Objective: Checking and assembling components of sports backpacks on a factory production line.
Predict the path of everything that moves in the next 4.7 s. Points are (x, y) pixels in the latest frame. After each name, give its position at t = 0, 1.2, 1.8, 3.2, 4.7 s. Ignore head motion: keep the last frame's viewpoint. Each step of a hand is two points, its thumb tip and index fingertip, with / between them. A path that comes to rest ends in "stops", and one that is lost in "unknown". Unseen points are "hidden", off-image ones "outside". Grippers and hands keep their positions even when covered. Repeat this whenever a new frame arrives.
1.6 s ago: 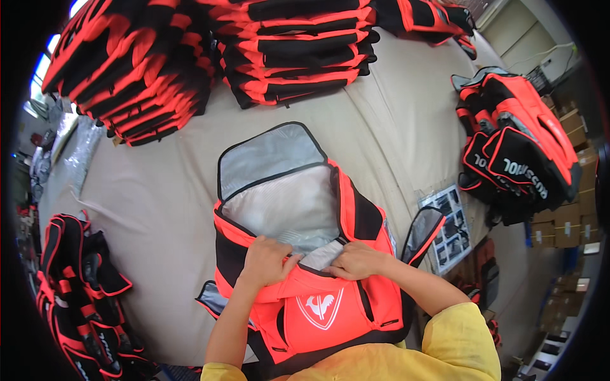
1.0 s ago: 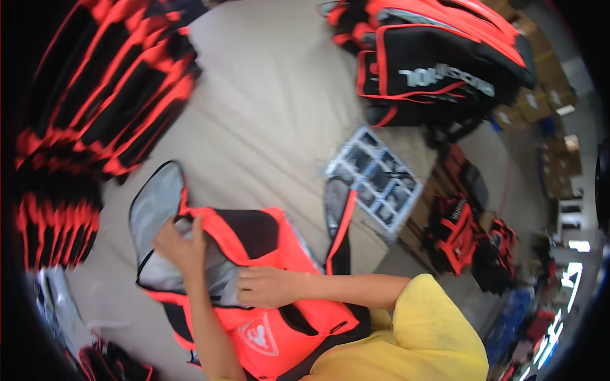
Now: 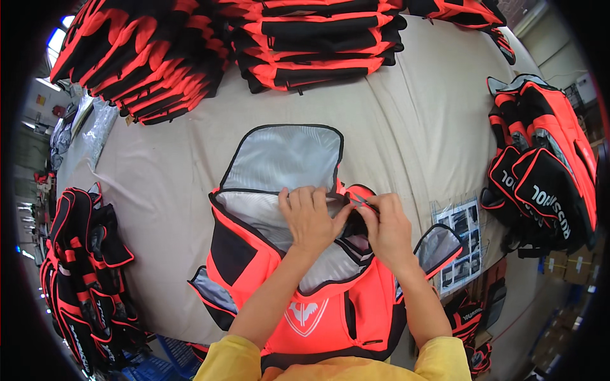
red and black Rossignol backpack: (305, 276) (304, 276) (305, 273) (299, 258) (306, 249)
small thread snips: (362, 202) (351, 199) (400, 204) (449, 269) (449, 269)
left hand: (346, 204)/(324, 190) (344, 204)/(325, 190) (348, 206)/(325, 194) (287, 258)/(273, 239) (259, 327)/(247, 319)
right hand: (365, 210)/(372, 203) (351, 205)/(361, 202) (399, 212)/(406, 209) unknown

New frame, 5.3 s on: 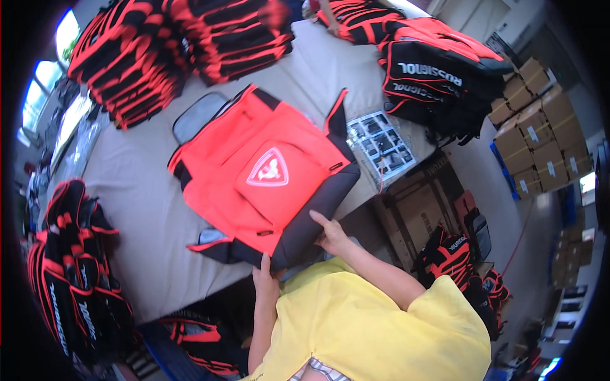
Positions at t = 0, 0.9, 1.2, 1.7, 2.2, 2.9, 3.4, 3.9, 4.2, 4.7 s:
red and black Rossignol backpack: (267, 171) outside (466, 53) (448, 37) stops
red and black Rossignol backpack: (52, 276) (52, 276) (52, 276) (52, 276) (52, 276) (63, 290) (48, 255) (248, 174) (258, 173) (258, 173)
left hand: (264, 255)/(263, 249) outside/(457, 2) (422, 102)/(418, 109) (285, 282)/(294, 284) (283, 341)/(293, 338) unknown
right hand: (315, 210)/(307, 211) (552, 29)/(544, 23) (492, 83)/(487, 87) (467, 65)/(463, 68) (404, 112)/(409, 119) (402, 217)/(415, 226) (359, 193)/(361, 187) (371, 209)/(372, 207) (400, 284)/(383, 286) (220, 283)/(220, 298)

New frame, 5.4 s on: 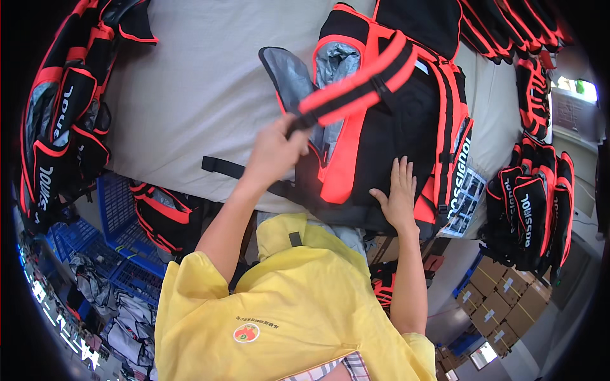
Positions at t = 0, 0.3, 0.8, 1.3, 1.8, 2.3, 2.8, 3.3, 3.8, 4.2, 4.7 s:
red and black Rossignol backpack: (391, 133) (387, 131) (384, 128) (383, 125) (383, 109) (389, 118) (388, 115) (388, 115) (394, 105) (384, 111) (390, 113)
left hand: (306, 136)/(305, 136) (412, 275)/(426, 243) (309, 165)/(317, 145) (259, 182)/(269, 172) (275, 163)/(284, 143) (361, 86)/(344, 75) (351, 67)/(342, 44) (338, 72)/(334, 49) stops
right hand: (374, 189)/(398, 160) (469, 161)/(463, 150) (337, 182)/(329, 160) (370, 201)/(361, 192) (374, 153)/(374, 138) (408, 130)/(421, 116) (392, 131)/(403, 120) (390, 127)/(399, 119) (417, 82)/(433, 72) (423, 64)/(408, 71) (431, 62)/(436, 59)

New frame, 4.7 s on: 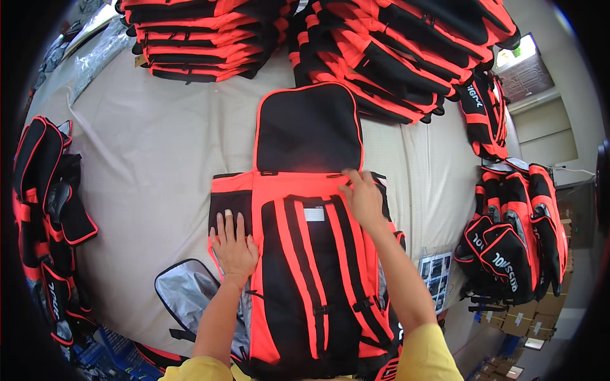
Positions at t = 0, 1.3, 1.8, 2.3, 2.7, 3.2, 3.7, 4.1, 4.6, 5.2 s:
red and black Rossignol backpack: (310, 267) (309, 278) (306, 274) (318, 277) (310, 274) (313, 278) (317, 287) (313, 294) (316, 298) (312, 292)
left hand: (250, 239)/(239, 216) (244, 238)/(237, 215) (242, 234)/(238, 211) (252, 232)/(245, 209) (250, 232)/(243, 211) (249, 239)/(234, 223) (285, 296)/(269, 253) (206, 281)/(213, 237) (210, 297)/(223, 256) (222, 309)/(230, 264)
right hand: (343, 185)/(348, 177) (358, 238)/(356, 239) (359, 235)/(357, 236) (385, 136)/(387, 128) (349, 339)/(375, 306) (396, 243)/(374, 245) (392, 245)/(367, 246) (401, 255)/(377, 257) (400, 287)/(380, 290) (397, 286)/(380, 288)

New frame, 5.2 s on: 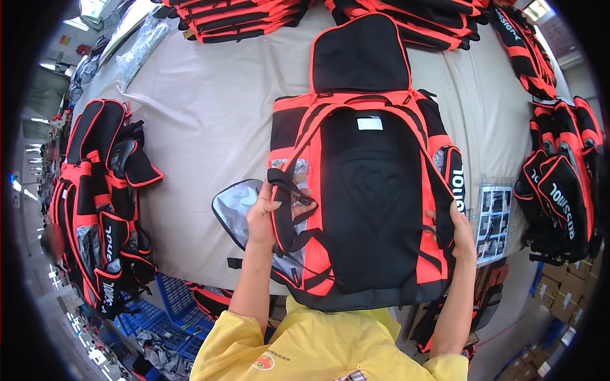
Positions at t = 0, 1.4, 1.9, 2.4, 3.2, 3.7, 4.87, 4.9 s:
red and black Rossignol backpack: (367, 195) (372, 202) (370, 200) (369, 205) (399, 232) (389, 214) (370, 196) (369, 196)
left hand: (274, 207)/(286, 166) (407, 109)/(399, 103) (397, 111)/(389, 105) (365, 156)/(354, 141) (438, 339)/(455, 322) (352, 318)/(355, 305) (424, 226)/(420, 219) (423, 226)/(417, 220)
right hand: (454, 200)/(437, 205) (340, 307)/(346, 281) (346, 306)/(350, 282) (381, 322)/(389, 314) (453, 317)/(427, 318) (438, 314)/(436, 304) (456, 235)/(462, 222) (448, 235)/(455, 224)

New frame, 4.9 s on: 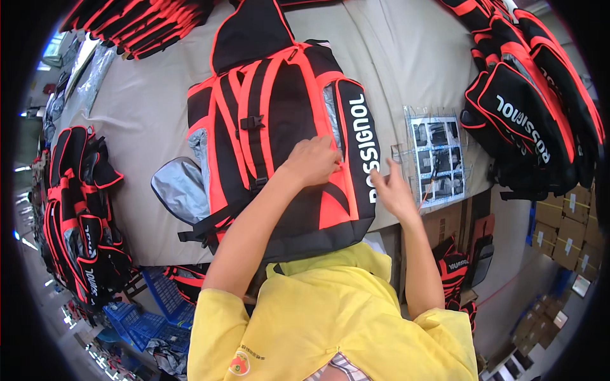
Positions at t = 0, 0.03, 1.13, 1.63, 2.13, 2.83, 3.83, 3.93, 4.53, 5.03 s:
red and black Rossignol backpack: (284, 152) (283, 153) (276, 150) (264, 148) (269, 150) (262, 155) (272, 159) (272, 159) (268, 157) (279, 148)
left hand: (333, 169)/(329, 163) (332, 169)/(327, 165) (293, 142)/(279, 119) (282, 145)/(270, 123) (354, 133)/(328, 131) (290, 146)/(296, 142) (247, 195)/(233, 174) (248, 253)/(231, 226) (277, 243)/(274, 226) (242, 160)/(237, 140)
right hand: (374, 173)/(386, 160) (370, 176)/(383, 165) (381, 141)/(386, 136) (366, 149)/(376, 142) (370, 149)/(371, 142) (399, 162)/(396, 173) (353, 239)/(362, 215) (348, 232)/(342, 211) (351, 225)/(368, 206) (328, 220)/(325, 208)

